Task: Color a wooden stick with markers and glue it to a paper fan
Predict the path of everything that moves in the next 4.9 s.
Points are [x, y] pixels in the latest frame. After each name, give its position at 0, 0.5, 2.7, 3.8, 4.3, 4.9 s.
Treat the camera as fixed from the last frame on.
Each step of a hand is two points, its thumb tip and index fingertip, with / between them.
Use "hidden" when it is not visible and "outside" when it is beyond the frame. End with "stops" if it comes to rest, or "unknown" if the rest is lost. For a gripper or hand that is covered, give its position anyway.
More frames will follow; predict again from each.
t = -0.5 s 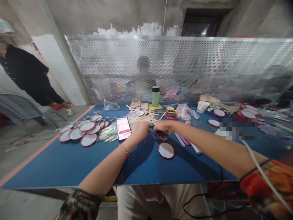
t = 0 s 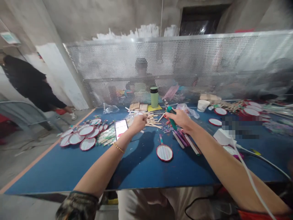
green-handled pliers: [171, 117] [179, 118] hidden [150, 117] [151, 116] [155, 118]
left hand: [144, 120]/[149, 121] [153, 114]/[150, 111] [149, 124]/[150, 124] [149, 130]/[154, 131] [154, 129]/[157, 129] [154, 130]/[157, 132]
right hand: [164, 113]/[166, 115] [175, 111]/[175, 119] unknown

